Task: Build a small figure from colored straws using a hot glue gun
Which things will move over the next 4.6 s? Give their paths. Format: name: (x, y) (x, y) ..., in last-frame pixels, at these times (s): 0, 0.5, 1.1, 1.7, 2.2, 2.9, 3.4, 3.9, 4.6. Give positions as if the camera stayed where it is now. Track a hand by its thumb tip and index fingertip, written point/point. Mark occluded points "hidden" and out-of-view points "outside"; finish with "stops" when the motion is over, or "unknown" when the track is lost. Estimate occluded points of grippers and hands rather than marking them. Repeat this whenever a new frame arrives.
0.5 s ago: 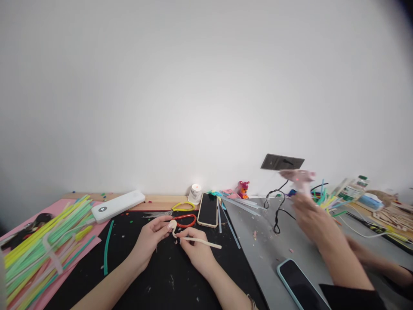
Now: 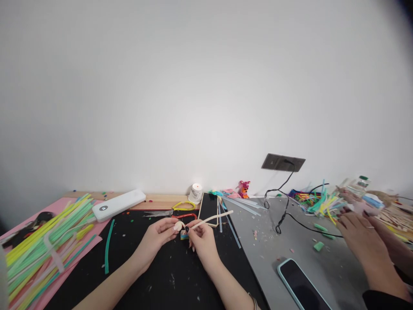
left hand: (179, 225)/(179, 221) (181, 225)/(182, 223) (175, 224)/(178, 223) (167, 215)/(156, 218) (180, 233)/(181, 224) (178, 232)/(178, 226) (179, 230)/(179, 225) stops
right hand: (187, 229)/(188, 228) (189, 227)/(189, 228) (190, 227)/(191, 227) (192, 227)/(191, 227) (189, 230)/(188, 230) (188, 229)/(189, 233) (184, 233)/(185, 235) stops

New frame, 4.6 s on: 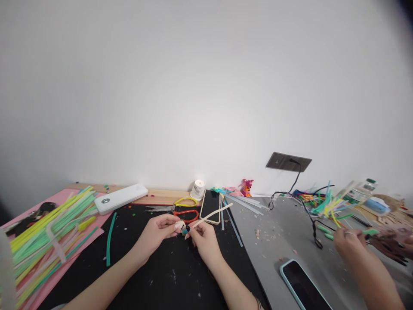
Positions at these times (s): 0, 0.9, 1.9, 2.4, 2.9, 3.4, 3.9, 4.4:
left hand: (182, 224)/(180, 221) (184, 227)/(182, 224) (182, 227)/(180, 223) (185, 232)/(182, 231) (188, 242)/(184, 243) stops
right hand: (187, 226)/(187, 231) (192, 223)/(192, 233) (191, 225)/(191, 234) (194, 222)/(195, 234) (193, 225)/(196, 236) (193, 225)/(196, 236) (192, 223)/(194, 229) (192, 223)/(195, 229)

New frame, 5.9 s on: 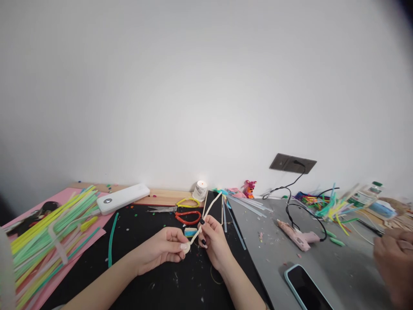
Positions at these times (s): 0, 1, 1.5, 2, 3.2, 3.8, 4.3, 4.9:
cream coiled pipe cleaner: (197, 233) (197, 229) (196, 231) (197, 229) (193, 224) (191, 222) (188, 219) (180, 213)
pink hot glue gun: (297, 236) (297, 236) (297, 236) (297, 236) (297, 236) (295, 236) (267, 228) (211, 213)
left hand: (189, 246)/(185, 244) (189, 236)/(187, 236) (188, 242)/(187, 241) (190, 238)/(186, 240) (189, 234)/(185, 234) (187, 231)/(185, 230) (184, 227)/(183, 225) (179, 219)/(178, 217)
right hand: (201, 221)/(204, 226) (206, 217)/(208, 219) (197, 224)/(199, 227) (199, 222)/(202, 227) (223, 225)/(217, 219) (302, 237)/(293, 232) unknown

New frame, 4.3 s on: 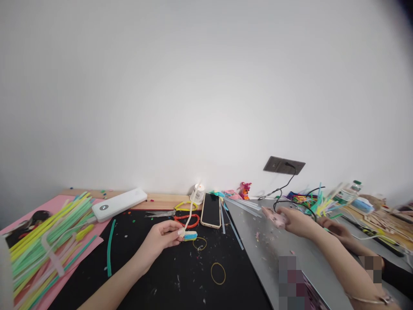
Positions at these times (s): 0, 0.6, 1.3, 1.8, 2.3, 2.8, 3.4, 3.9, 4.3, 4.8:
cream coiled pipe cleaner: (188, 222) (180, 217) (183, 219) (183, 220) (183, 220) (183, 219) (181, 218) (183, 218) (184, 220) (185, 221)
pink hot glue gun: (264, 228) (212, 216) (206, 223) (207, 222) (206, 222) (207, 223) (205, 226) (207, 222) (207, 222) (210, 219)
left hand: (185, 230)/(183, 229) (180, 223)/(178, 221) (182, 225)/(180, 223) (182, 225)/(181, 223) (182, 225)/(181, 223) (181, 224)/(180, 222) (180, 223)/(179, 221) (181, 224)/(180, 222) (182, 226)/(182, 224) (183, 228)/(183, 225)

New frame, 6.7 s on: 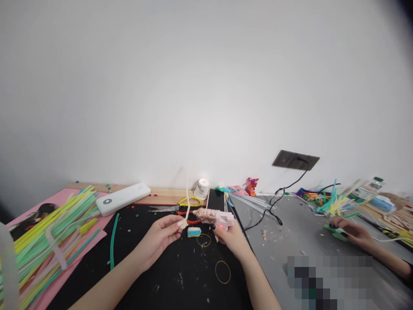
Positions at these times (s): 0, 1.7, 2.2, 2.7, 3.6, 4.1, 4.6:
cream coiled pipe cleaner: (187, 216) (186, 215) (186, 215) (191, 220) (199, 223) (193, 217) (186, 220)
pink hot glue gun: (217, 217) (215, 217) (243, 210) (243, 213) (250, 222) stops
left hand: (184, 223)/(184, 220) (183, 222)/(183, 218) (184, 222)/(184, 219) (187, 224)/(188, 224) (190, 237)/(189, 234) (181, 219)/(178, 215) (176, 214)/(172, 209)
right hand: (211, 225)/(207, 221) (210, 225)/(203, 214) (248, 219)/(243, 209) (243, 213)/(239, 205) (209, 206)/(207, 216) (209, 211)/(208, 222) (198, 222)/(197, 230)

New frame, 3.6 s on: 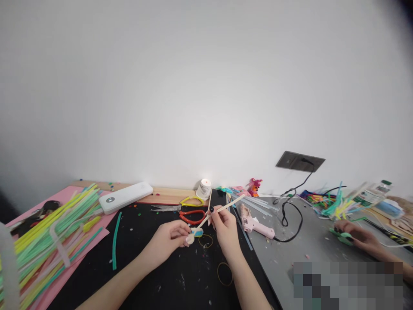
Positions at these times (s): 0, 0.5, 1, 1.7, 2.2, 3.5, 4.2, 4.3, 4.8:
cream coiled pipe cleaner: (201, 224) (195, 217) (188, 221) (180, 227) (178, 228) (183, 225) stops
left hand: (192, 238)/(191, 234) (183, 219)/(180, 215) (178, 214)/(174, 209) (178, 215)/(174, 208) (178, 217)/(175, 209) (185, 219)/(183, 213) stops
right hand: (212, 207)/(210, 217) (211, 212)/(210, 222) (200, 223)/(199, 231) (183, 238)/(182, 245) (181, 239)/(180, 246) (182, 231)/(184, 233) (184, 227)/(185, 232) stops

